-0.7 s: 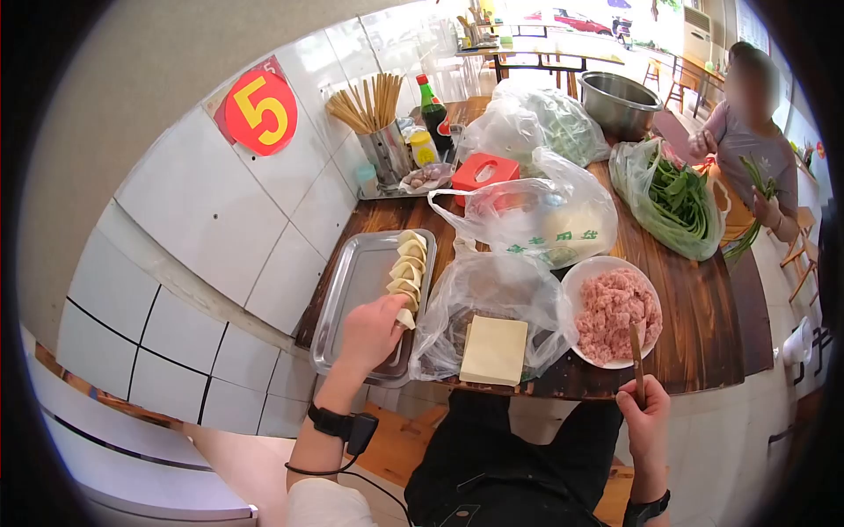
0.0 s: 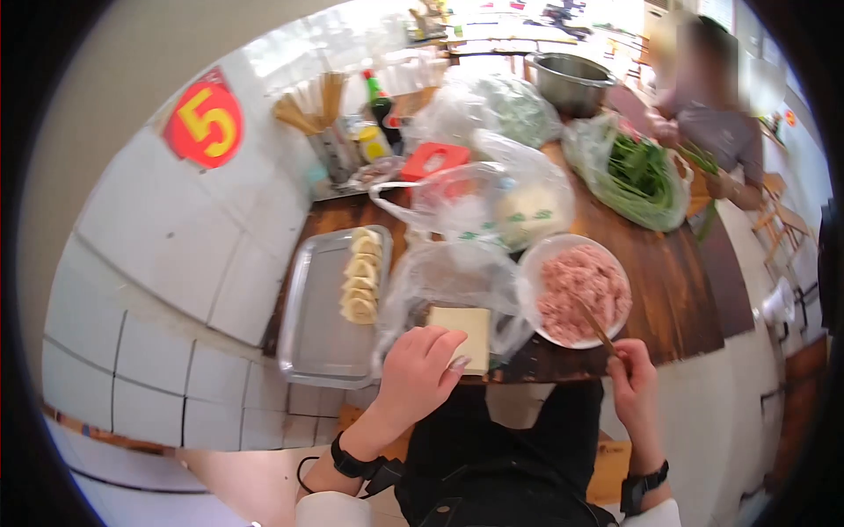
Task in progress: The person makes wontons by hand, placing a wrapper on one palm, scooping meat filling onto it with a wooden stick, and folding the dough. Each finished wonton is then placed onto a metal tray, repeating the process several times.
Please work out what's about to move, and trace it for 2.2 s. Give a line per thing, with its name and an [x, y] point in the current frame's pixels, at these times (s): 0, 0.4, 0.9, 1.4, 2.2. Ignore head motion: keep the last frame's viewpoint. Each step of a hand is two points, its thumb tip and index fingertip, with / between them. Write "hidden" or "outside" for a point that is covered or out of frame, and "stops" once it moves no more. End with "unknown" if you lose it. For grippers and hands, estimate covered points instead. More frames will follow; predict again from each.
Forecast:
wooden filling stick: [597, 328] [602, 345] [595, 332] [604, 335] [617, 336]
square wonton wrapper: [460, 337] [465, 337] [468, 337] [475, 342] [552, 392]
left hand: [462, 358]/[458, 340] [477, 355]/[472, 348] [464, 329]/[458, 326] [446, 330]/[476, 317] [527, 380]/[550, 363]
right hand: [615, 358]/[616, 351] [624, 359]/[623, 356] [629, 345]/[626, 342] [639, 347]/[634, 343] [640, 353]/[640, 347]

